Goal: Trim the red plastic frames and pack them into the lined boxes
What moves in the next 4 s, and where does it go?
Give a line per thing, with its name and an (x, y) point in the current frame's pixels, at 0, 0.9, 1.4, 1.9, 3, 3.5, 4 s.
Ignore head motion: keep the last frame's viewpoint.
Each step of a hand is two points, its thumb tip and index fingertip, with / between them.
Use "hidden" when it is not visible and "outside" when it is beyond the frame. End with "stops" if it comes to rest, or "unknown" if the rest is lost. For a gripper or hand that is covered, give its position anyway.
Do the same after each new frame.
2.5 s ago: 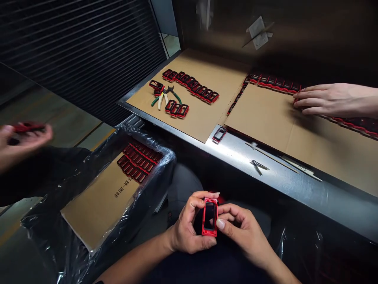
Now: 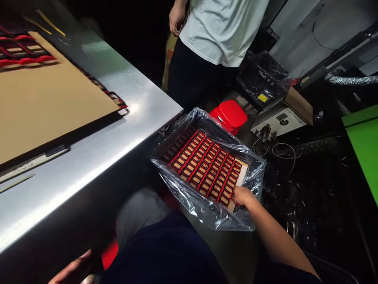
red and black plastic frame: hidden hidden (85, 278) hidden hidden hidden outside
right hand: (232, 191)/(234, 188) (236, 164)/(238, 161) unknown

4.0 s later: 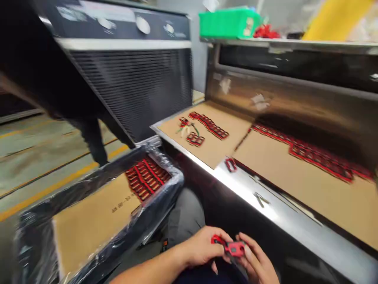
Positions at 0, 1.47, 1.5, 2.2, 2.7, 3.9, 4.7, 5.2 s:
red and black plastic frame: (235, 249) (232, 254) (232, 253) (235, 257) (233, 255) (232, 254) (234, 256) (236, 263)
red and black plastic frame: (218, 242) (216, 262) (216, 262) (215, 263) (214, 252) (219, 254) (222, 256) (222, 256)
left hand: (230, 256)/(233, 246) (225, 269)/(228, 268) (225, 269)/(229, 268) (225, 273)/(228, 273) (227, 258)/(230, 247) (222, 262)/(237, 232) (223, 262)/(235, 228) (222, 261)/(234, 247)
right hand: (244, 246)/(240, 236) (240, 251)/(234, 260) (241, 250)/(235, 260) (240, 259)/(236, 259) (237, 268)/(234, 260) (243, 259)/(236, 253) (238, 260)/(234, 256) (236, 282)/(233, 262)

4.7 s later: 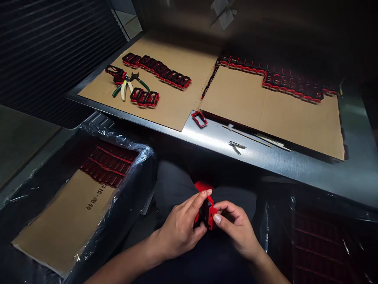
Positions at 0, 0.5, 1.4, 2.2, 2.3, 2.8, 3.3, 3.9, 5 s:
red and black plastic frame: (210, 213) (211, 220) (211, 220) (210, 219) (211, 220) (209, 218) (209, 217) (206, 215) (194, 213)
red and black plastic frame: (198, 218) (197, 219) (196, 223) (195, 224) (195, 223) (194, 224) (194, 221) (193, 217) (181, 218)
small metal clippers: (237, 147) (237, 147) (237, 147) (237, 147) (237, 147) (237, 147) (237, 147) (237, 147) (230, 208)
left hand: (202, 218)/(207, 190) (200, 219)/(202, 216) (213, 240)/(196, 189) (209, 235)/(195, 191) (206, 234)/(195, 190) (203, 233)/(209, 196) (205, 233)/(208, 199) (203, 227)/(205, 195) (193, 249)/(193, 191)
right hand: (213, 216)/(210, 213) (213, 235)/(209, 219) (217, 216)/(205, 214) (217, 217)/(206, 208) (217, 219)/(210, 210) (215, 217)/(208, 211) (214, 218)/(210, 211) (206, 220)/(199, 210) (239, 211)/(234, 202)

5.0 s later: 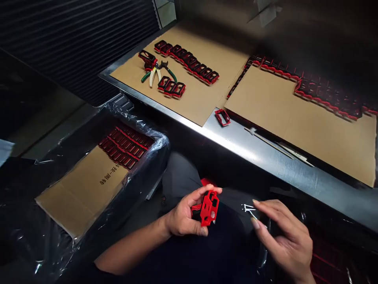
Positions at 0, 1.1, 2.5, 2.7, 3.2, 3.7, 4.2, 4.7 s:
red and black plastic frame: (210, 208) (219, 223) (208, 211) (203, 209) (207, 214) (212, 228) (213, 232) (214, 234)
red and black plastic frame: (197, 210) (204, 222) (196, 211) (191, 214) (195, 213) hidden hidden hidden
small metal clippers: (251, 211) (232, 231) (239, 200) (263, 155) (265, 151) stops
left hand: (206, 242)/(211, 187) (220, 247)/(225, 198) (210, 242)/(211, 192) (206, 238)/(204, 191) (212, 237)/(208, 194) (215, 238)/(217, 207) (218, 241)/(222, 212) (217, 245)/(223, 214)
right hand: (254, 216)/(253, 206) (230, 241)/(223, 238) (243, 205)/(242, 198) (261, 156)/(267, 153) (218, 216)/(212, 208) (212, 219)/(204, 226) (217, 224)/(212, 236) (218, 226)/(215, 242)

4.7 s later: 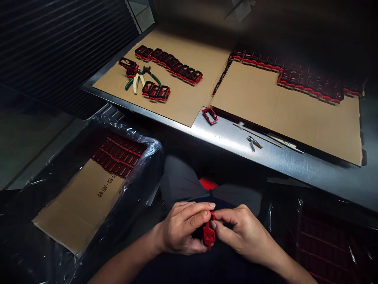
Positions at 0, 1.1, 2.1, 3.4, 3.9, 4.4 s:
red and black plastic frame: (209, 232) (209, 233) (203, 219) (204, 213) (76, 192) (137, 207)
red and black plastic frame: hidden hidden (191, 224) (190, 214) (74, 215) (122, 228)
left hand: (213, 243)/(215, 212) (215, 247)/(214, 213) (208, 247)/(201, 199) (197, 223)/(205, 191) (74, 196)/(89, 181) (121, 213)/(140, 195)
right hand: (213, 224)/(212, 240) (212, 227)/(211, 242) (206, 225)/(200, 220) (208, 215)/(201, 214) unknown

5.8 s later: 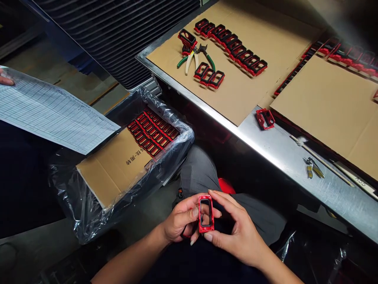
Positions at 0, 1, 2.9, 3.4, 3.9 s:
red and black plastic frame: (206, 214) (206, 213) (140, 163) (122, 164) (122, 164)
red and black plastic frame: hidden (189, 230) hidden (177, 175) (268, 149)
left hand: (201, 210)/(213, 199) (202, 210)/(214, 198) (145, 159)/(144, 157) (175, 159)/(178, 156) (226, 133)/(229, 125)

